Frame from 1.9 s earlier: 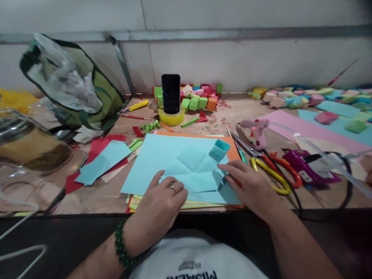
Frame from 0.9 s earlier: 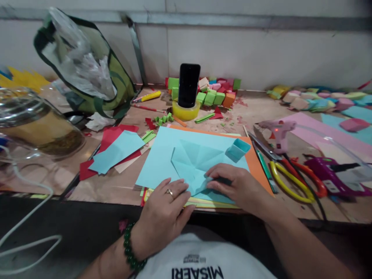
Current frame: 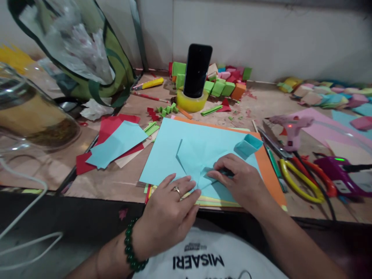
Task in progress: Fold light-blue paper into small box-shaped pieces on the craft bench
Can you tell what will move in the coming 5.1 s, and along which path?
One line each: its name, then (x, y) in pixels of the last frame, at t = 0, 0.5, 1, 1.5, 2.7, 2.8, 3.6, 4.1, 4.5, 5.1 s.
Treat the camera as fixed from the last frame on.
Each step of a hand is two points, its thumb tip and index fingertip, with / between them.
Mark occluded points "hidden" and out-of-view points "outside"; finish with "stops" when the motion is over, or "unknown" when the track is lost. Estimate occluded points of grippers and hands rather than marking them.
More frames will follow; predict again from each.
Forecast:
light-blue origami paper: (199, 163) (199, 164) (199, 164) (198, 164) (201, 164) (202, 164) (212, 163) (217, 166) (221, 171) (218, 170)
left hand: (195, 201)/(204, 193) (201, 206)/(206, 190) (193, 202)/(200, 195) (191, 198)/(205, 187) (211, 207)/(213, 188) (216, 210)/(215, 187) (211, 198)/(215, 183) (211, 202)/(213, 186) (213, 209)/(214, 191) (211, 209)/(210, 196)
right hand: (209, 171)/(216, 173) (209, 171)/(216, 173) (209, 172)/(216, 174) (209, 172)/(215, 174) (225, 168)/(227, 152) (222, 173)/(226, 155) (222, 187)/(218, 187) (242, 198)/(224, 192) (238, 202)/(217, 197) (226, 175)/(228, 178)

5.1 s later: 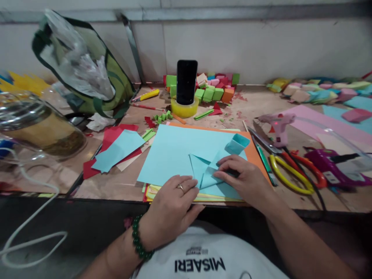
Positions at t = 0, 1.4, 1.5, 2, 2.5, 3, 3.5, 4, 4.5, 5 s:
left hand: (202, 203)/(202, 192) (192, 202)/(204, 189) (190, 203)/(204, 189) (189, 204)/(204, 189) (191, 204)/(206, 188) (192, 202)/(203, 192) (203, 201)/(209, 186) (207, 204)/(212, 186) (211, 210)/(213, 185) (214, 213)/(209, 191)
right hand: (216, 172)/(219, 175) (219, 174)/(223, 179) (220, 174)/(223, 179) (221, 174)/(223, 179) (220, 174)/(223, 179) (220, 175)/(224, 180) (221, 174)/(224, 179) (216, 177)/(218, 165) (242, 177)/(227, 168) (258, 185)/(244, 186)

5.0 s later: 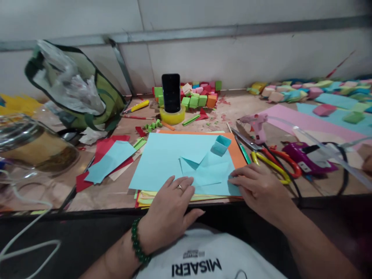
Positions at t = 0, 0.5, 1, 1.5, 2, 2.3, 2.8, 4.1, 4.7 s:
light-blue origami paper: (199, 171) (194, 168) (192, 172) (189, 167) (189, 166) (189, 166) (189, 166) (190, 167) (192, 167)
left hand: (202, 210)/(197, 191) (186, 182)/(185, 175) (178, 188)/(190, 178) (177, 192)/(189, 188) (176, 190)/(189, 182) (177, 190)/(190, 185) (176, 190)/(190, 187) (187, 191)/(198, 181) (185, 191)/(197, 179)
right hand: (239, 180)/(228, 182) (222, 178)/(217, 182) (217, 181)/(196, 161) (201, 173)/(200, 176) (198, 168)/(203, 171) (198, 167)/(203, 172) (198, 168)/(203, 172) (201, 172)/(205, 165) (211, 186)/(205, 179)

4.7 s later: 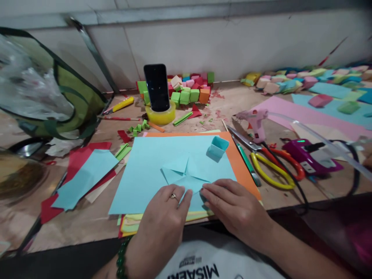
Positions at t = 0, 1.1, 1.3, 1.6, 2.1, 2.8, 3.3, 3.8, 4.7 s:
light-blue origami paper: (186, 177) (186, 181) (185, 183) (183, 183) (183, 184) (182, 186) (186, 181) (182, 182) (182, 180)
left hand: (178, 208)/(192, 191) (178, 211)/(189, 198) (176, 218)/(184, 208) (182, 215)/(183, 212) (175, 222)/(181, 211) (182, 213)/(184, 204) (184, 206)/(185, 200) (194, 213)/(190, 192) (182, 200)/(180, 168)
right hand: (208, 201)/(201, 192) (209, 197)/(205, 190) (217, 196)/(216, 192) (192, 195)/(200, 193) (196, 190)/(212, 198) (206, 196)/(197, 186) (220, 191)/(211, 196) unknown

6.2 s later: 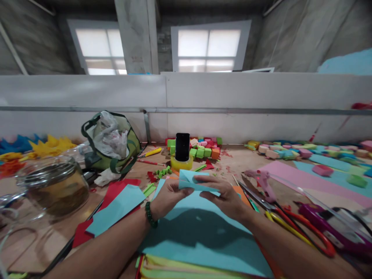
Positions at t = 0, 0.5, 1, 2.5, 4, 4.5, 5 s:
light-blue origami paper: (195, 181) (194, 179) (193, 180) (192, 190) (193, 186) (193, 185) (194, 183)
left hand: (195, 189)/(193, 194) (192, 185)/(186, 179) (190, 180)/(190, 185) (182, 182)/(184, 185) (188, 189)/(193, 186) (187, 176)/(191, 183) (191, 179)/(192, 183)
right hand: (201, 196)/(195, 184) (205, 183)/(207, 168) (200, 183)/(201, 183) (204, 195)/(192, 189) (208, 194)/(195, 189) stops

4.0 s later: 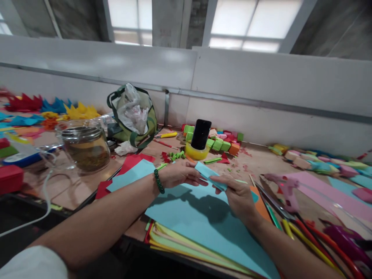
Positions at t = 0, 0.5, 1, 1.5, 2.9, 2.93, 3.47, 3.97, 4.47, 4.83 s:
light-blue origami paper: (210, 175) (210, 174) (211, 172) (216, 186) (216, 193) (216, 193) (217, 194) (217, 194) (216, 193) (215, 196)
left hand: (204, 176)/(209, 175) (205, 164)/(208, 172) (211, 167)/(210, 172) (217, 178)/(217, 184) (217, 178)/(211, 189) (216, 177)/(211, 189) (214, 183)/(210, 186) (210, 182)/(209, 189) (207, 182)/(208, 194) (204, 189)/(201, 196)
right hand: (224, 187)/(211, 179) (225, 187)/(211, 179) (226, 186)/(213, 179) (219, 180)/(209, 185) (213, 188)/(210, 198) (213, 188)/(211, 199) (214, 188)/(211, 193) (214, 189)/(211, 193) (214, 187)/(212, 194) (212, 192)/(214, 200)

